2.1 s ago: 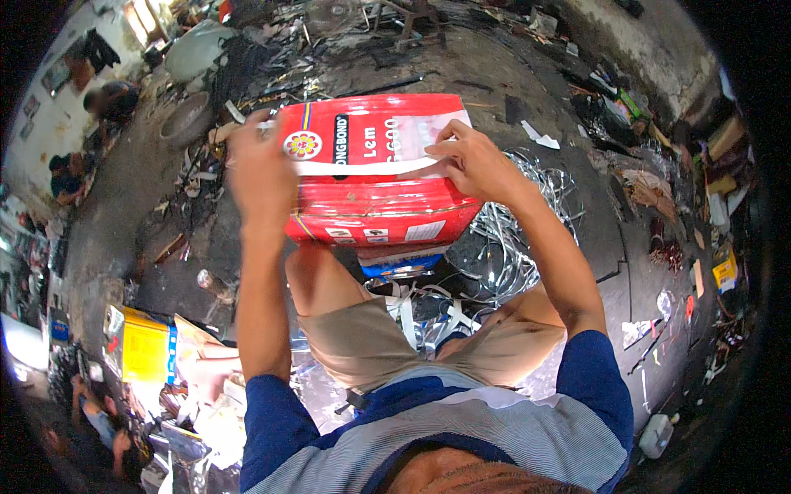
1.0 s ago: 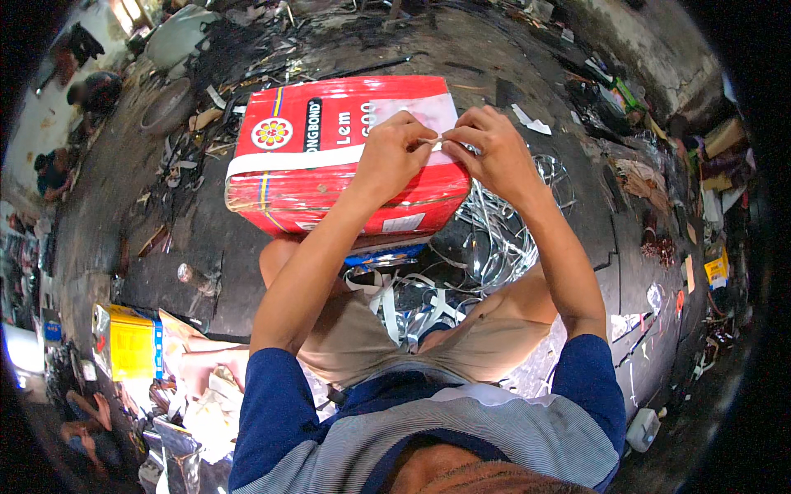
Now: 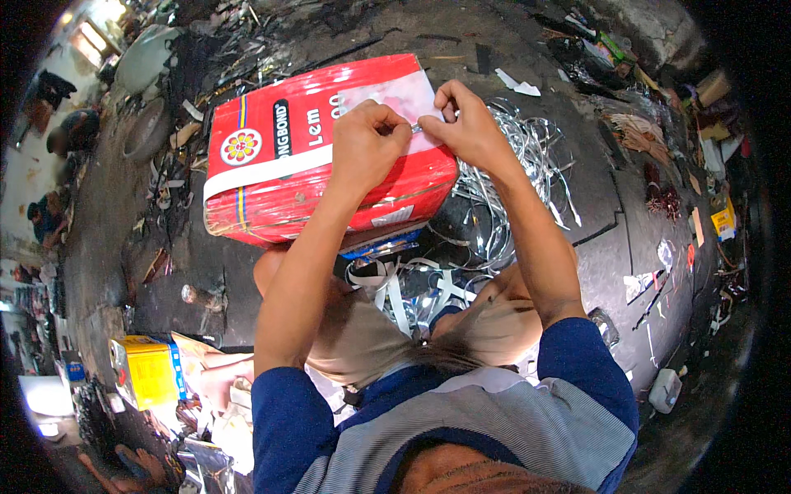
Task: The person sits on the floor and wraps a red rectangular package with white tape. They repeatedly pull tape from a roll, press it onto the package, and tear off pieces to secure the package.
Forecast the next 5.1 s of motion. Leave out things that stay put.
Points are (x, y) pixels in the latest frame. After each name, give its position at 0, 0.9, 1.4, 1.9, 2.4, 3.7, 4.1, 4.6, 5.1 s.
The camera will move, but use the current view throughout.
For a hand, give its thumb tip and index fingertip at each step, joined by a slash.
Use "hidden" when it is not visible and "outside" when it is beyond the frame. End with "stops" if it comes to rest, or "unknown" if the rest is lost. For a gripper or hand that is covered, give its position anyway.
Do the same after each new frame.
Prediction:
white-backed silver strip: (274, 169) (292, 163) (291, 162) (430, 133) (431, 183) hidden hidden hidden hidden
white-backed silver strip: hidden hidden hidden hidden hidden hidden (396, 271) (417, 288) (292, 188)
left hand: (405, 127)/(399, 125) (430, 117)/(428, 115) (427, 114)/(424, 112) (427, 122)/(428, 118) (426, 122)/(426, 118) (429, 132)/(436, 103) (435, 246)/(447, 223) (405, 284)/(407, 274) (146, 208)/(137, 192)
right hand: (424, 120)/(438, 114) (448, 109)/(451, 128) (428, 78)/(434, 86) (428, 177)/(427, 178) (436, 209)/(444, 208) (450, 243)/(455, 242) (397, 270)/(391, 268) (421, 280)/(426, 270) (430, 195)/(427, 197)

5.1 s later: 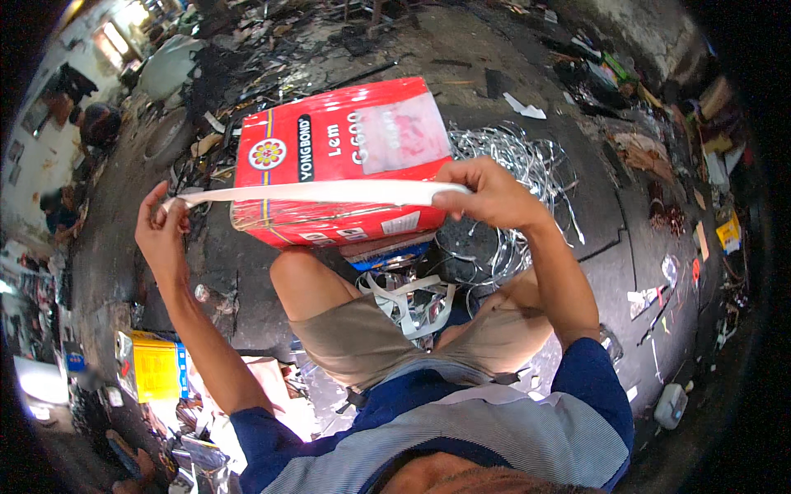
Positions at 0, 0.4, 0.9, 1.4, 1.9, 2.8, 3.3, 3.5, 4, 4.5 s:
white-backed silver strip: (315, 191) (312, 166) (299, 168) (299, 160) (300, 162) (317, 165) (318, 167) (338, 164) (440, 191) (450, 211)
left hand: (176, 200)/(168, 185) (267, 135)/(262, 100) (422, 140)/(416, 132) (420, 143)/(414, 135) (418, 139)/(414, 136) (443, 131)/(438, 130) (437, 132)/(435, 130) (438, 133)/(437, 129) (432, 138)/(435, 134) (431, 137)/(440, 131)
right hand: (436, 202)/(434, 205) (424, 139)/(427, 132) (435, 136)/(437, 130) (436, 142)/(436, 133) (435, 136)/(437, 132) (453, 127)/(458, 144) (444, 103)/(441, 110) (447, 139)/(443, 145) (439, 218)/(444, 226) (457, 234)/(464, 233)

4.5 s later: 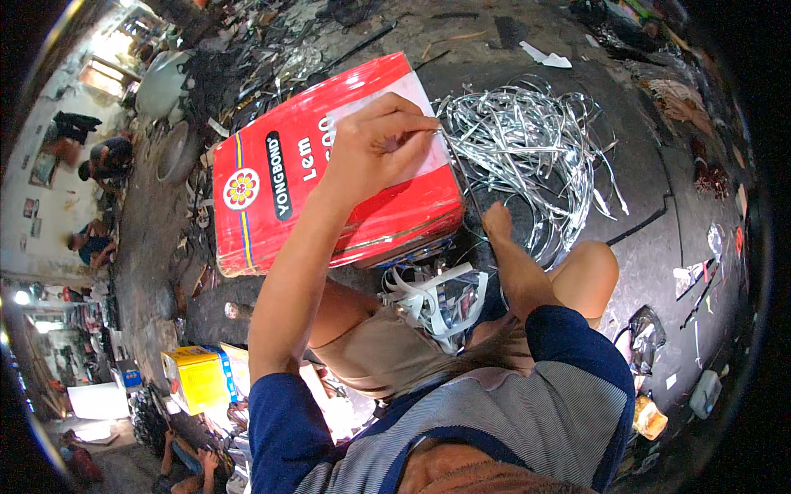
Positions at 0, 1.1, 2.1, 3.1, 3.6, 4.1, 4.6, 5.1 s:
white-backed silver strip: hidden hidden (466, 296) (277, 196) (276, 198) (282, 192) (277, 197) (294, 194)
left hand: (422, 134)/(433, 124) (458, 147)/(457, 92) (448, 324)/(451, 314) (415, 136)/(407, 121) (415, 145)/(408, 135) (409, 134)/(403, 130) (418, 129)/(409, 126) (437, 120)/(431, 120)
right hand: (487, 211)/(496, 209) (476, 208)/(488, 212) (538, 245)/(532, 218) (426, 128)/(426, 114) (434, 141)/(432, 127) (431, 127)/(434, 120) (430, 106)/(452, 123) (467, 98)/(463, 127)

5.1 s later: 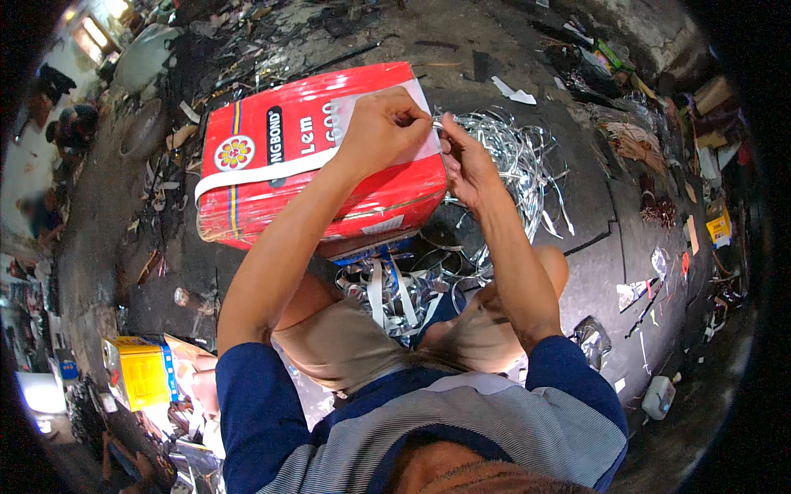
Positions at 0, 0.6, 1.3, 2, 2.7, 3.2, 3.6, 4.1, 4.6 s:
white-backed silver strip: (284, 168) (318, 166) (429, 193) (444, 217) (436, 212) hidden hidden hidden hidden
white-backed silver strip: hidden hidden hidden hidden hidden hidden (400, 295) (433, 297) (595, 232)
left hand: (429, 122)/(422, 121) (419, 123)/(416, 122) (418, 130)/(424, 124) (420, 155)/(431, 131) (430, 148)/(438, 111) (438, 288)/(445, 271) (427, 299)/(425, 276) (419, 303)/(414, 305) (382, 312)/(368, 293)
right hand: (454, 109)/(445, 132) (424, 147)/(421, 150) (430, 214)/(442, 215) (461, 220)/(462, 223) (432, 239)/(433, 241) (413, 331)/(408, 323) (412, 307)/(407, 300) (458, 302)/(454, 254) (601, 166)/(603, 142)

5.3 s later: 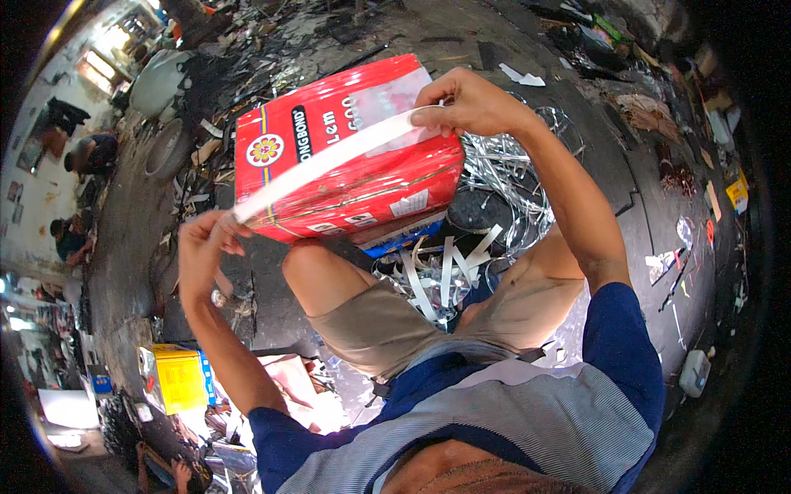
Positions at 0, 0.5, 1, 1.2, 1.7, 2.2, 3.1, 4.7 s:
white-backed silver strip: (324, 161) (289, 153) (300, 152) (294, 155) (294, 153) (300, 148) (318, 150) (477, 202)
left hand: (236, 219)/(243, 222) (341, 108)/(331, 86) (425, 122)/(418, 115) (426, 125)/(417, 118) (425, 117)/(422, 112) (428, 110)/(424, 109) (436, 109)/(433, 108) (440, 123)/(448, 100)
right hand: (416, 125)/(426, 127) (414, 114)/(418, 101) (436, 116)/(437, 108) (439, 119)/(438, 110) (440, 108)/(441, 102) (442, 97)/(455, 106) (437, 79)/(443, 85) (487, 213)/(486, 216)

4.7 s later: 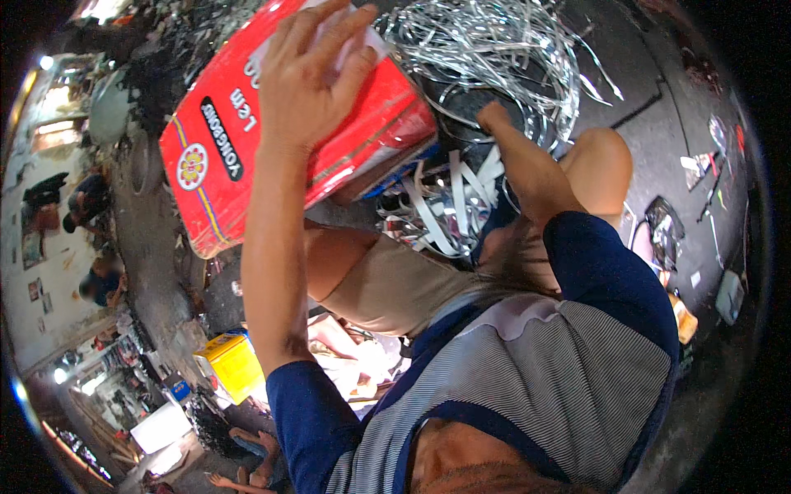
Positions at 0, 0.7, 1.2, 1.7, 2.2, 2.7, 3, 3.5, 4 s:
white-backed silver strip: hidden hidden (451, 193) (221, 161) (214, 157) (213, 156) (218, 153) (222, 146) (236, 132)
left hand: (367, 47)/(368, 10) (348, 106)/(351, 69) (439, 237)/(452, 232) (165, 209)/(149, 205) (339, 46)/(330, 36) (340, 50)/(333, 40) (340, 47)/(332, 42) (337, 39)/(332, 33) (355, 17)/(353, 15)
right hand: (491, 110)/(491, 112) (439, 199)/(442, 190) (463, 110)/(439, 103) (343, 45)/(340, 28) (347, 31)/(344, 19) (362, 38)/(356, 26) (358, 26)/(359, 18) (350, 14)/(365, 4) outside/(393, 18)

